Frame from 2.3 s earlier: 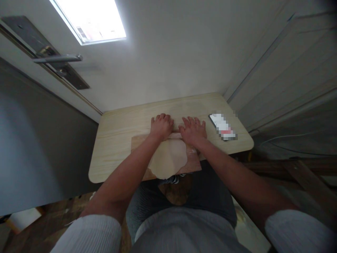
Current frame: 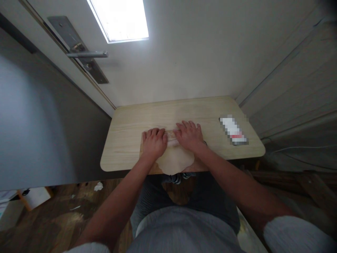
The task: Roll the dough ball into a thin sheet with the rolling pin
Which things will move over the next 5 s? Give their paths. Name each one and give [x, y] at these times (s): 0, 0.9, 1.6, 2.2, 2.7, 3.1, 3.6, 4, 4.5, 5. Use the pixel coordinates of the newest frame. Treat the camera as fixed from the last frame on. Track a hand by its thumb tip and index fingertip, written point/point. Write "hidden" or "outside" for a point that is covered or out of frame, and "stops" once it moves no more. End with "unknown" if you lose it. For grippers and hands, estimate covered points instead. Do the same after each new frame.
wooden rolling pin: [172, 141] [170, 134] [171, 132] [171, 131] [172, 132] [173, 138] [173, 138] [172, 133] [172, 131] [172, 130]
left hand: [166, 135]/[165, 131] [163, 129]/[161, 131] [163, 126]/[161, 129] [162, 122]/[160, 125] [163, 124]/[161, 125] [166, 134]/[164, 131] [167, 134]/[165, 131] [166, 131]/[163, 130] [165, 126]/[163, 127] [164, 123]/[162, 123]
right hand: [175, 131]/[177, 124] [176, 125]/[178, 123] [175, 119]/[179, 120] [175, 116]/[180, 118] [176, 119]/[180, 121] [179, 129]/[181, 128] [180, 131]/[182, 130] [178, 127]/[181, 126] [177, 124]/[180, 121] [177, 119]/[181, 116]

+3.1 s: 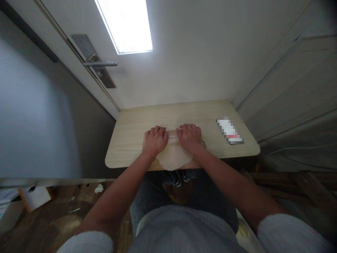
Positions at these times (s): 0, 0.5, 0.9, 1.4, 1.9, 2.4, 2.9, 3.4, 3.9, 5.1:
wooden rolling pin: [173, 138] [173, 137] [173, 133] [172, 131] [172, 131] [173, 131] [173, 131] [173, 132] [174, 139] [176, 153]
left hand: [167, 133]/[165, 131] [168, 133]/[166, 131] [167, 130]/[165, 130] [166, 127]/[164, 128] [165, 123]/[163, 124] [165, 121]/[163, 121] [165, 123]/[163, 123] [167, 128]/[165, 128] [170, 137]/[167, 128] [167, 157]/[165, 147]
right hand: [179, 129]/[181, 128] [180, 130]/[182, 130] [178, 127]/[181, 127] [177, 124]/[180, 122] [177, 120]/[181, 118] [176, 117]/[182, 117] [177, 119]/[182, 118] [177, 126]/[181, 124] [179, 135]/[182, 130] [184, 141]/[187, 135]

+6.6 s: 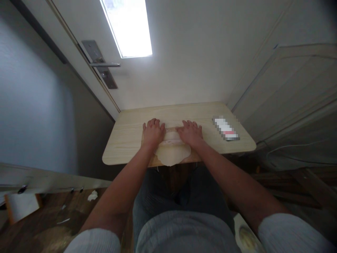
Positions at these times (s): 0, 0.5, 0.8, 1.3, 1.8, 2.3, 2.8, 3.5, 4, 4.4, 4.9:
wooden rolling pin: [172, 139] [172, 141] [173, 145] [174, 154] [172, 146] [170, 139] [171, 136] [171, 138] [172, 141] [172, 140] [171, 136]
left hand: [164, 125]/[161, 122] [166, 129]/[162, 124] [167, 136]/[163, 131] [169, 145]/[162, 136] [169, 137]/[164, 132] [165, 127]/[162, 128] [166, 123]/[161, 127] [164, 128]/[161, 131] [166, 137]/[164, 132] [167, 135]/[165, 131] [166, 130]/[166, 129]
right hand: [177, 128]/[183, 122] [176, 131]/[183, 121] [177, 137]/[184, 126] [179, 149]/[185, 137] [177, 140]/[182, 132] [174, 132]/[180, 124] [174, 128]/[180, 123] [174, 131]/[180, 125] [175, 135]/[181, 129] [174, 132]/[181, 126] [173, 126]/[180, 124]

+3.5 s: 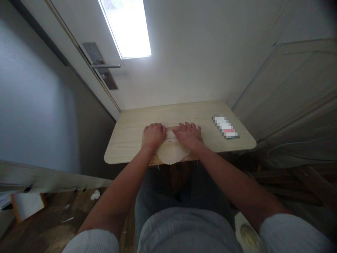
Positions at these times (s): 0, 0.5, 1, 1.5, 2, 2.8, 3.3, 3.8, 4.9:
left hand: [164, 127]/[162, 130] [166, 135]/[164, 131] [167, 134]/[166, 130] [166, 129]/[166, 128] [166, 124]/[165, 124] [166, 123]/[163, 123] [166, 127]/[165, 127] [169, 132]/[165, 129] [169, 134]/[165, 131]
right hand: [174, 130]/[181, 124] [175, 133]/[181, 128] [174, 130]/[181, 125] [174, 125]/[180, 123] [174, 121]/[181, 121] [176, 120]/[181, 119] [176, 123]/[182, 122] [176, 129]/[181, 125] [177, 131]/[181, 126]

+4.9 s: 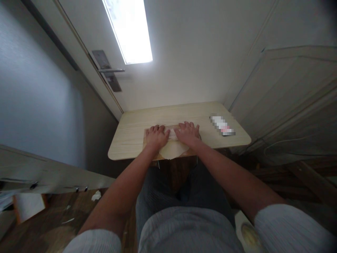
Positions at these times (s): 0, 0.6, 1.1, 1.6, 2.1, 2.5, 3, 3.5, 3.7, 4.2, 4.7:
wooden rolling pin: [172, 137] [171, 132] [171, 129] [171, 128] [171, 128] [171, 131] [171, 134] [171, 131] [171, 129] stops
left hand: [169, 131]/[165, 129] [167, 127]/[163, 126] [165, 121]/[163, 124] [164, 118]/[161, 122] [165, 122]/[162, 124] [165, 127]/[163, 126] [166, 130]/[163, 129] [166, 127]/[163, 127] [165, 126]/[163, 126] [163, 121]/[161, 123] [162, 121]/[161, 123]
right hand: [176, 129]/[180, 125] [174, 125]/[179, 122] [174, 119]/[180, 119] [174, 115]/[178, 117] [175, 120]/[181, 120] [175, 124]/[181, 123] [176, 127]/[181, 126] [175, 124]/[181, 125] [174, 123]/[181, 124] [174, 118]/[181, 121] [175, 117]/[181, 120]

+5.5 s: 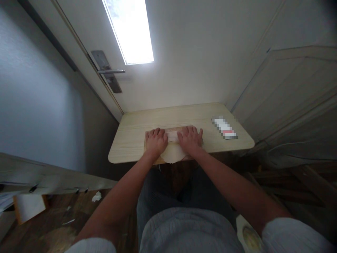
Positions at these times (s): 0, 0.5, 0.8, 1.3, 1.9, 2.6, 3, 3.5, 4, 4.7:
wooden rolling pin: [173, 139] [173, 142] [173, 140] [173, 137] [172, 134] [172, 132] [172, 131] [172, 129] [173, 129] [173, 135]
left hand: [167, 135]/[166, 133] [167, 138]/[165, 134] [167, 136]/[165, 133] [166, 133]/[164, 130] [166, 130]/[164, 128] [166, 128]/[164, 125] [166, 127]/[164, 124] [165, 124]/[163, 121] [165, 125]/[164, 123] [167, 131]/[164, 128]
right hand: [179, 132]/[183, 129] [179, 136]/[183, 132] [179, 134]/[182, 131] [178, 131]/[182, 126] [176, 128]/[181, 124] [174, 126]/[180, 121] [174, 124]/[180, 120] [175, 119]/[181, 118] [176, 120]/[181, 119] [179, 128]/[183, 126]

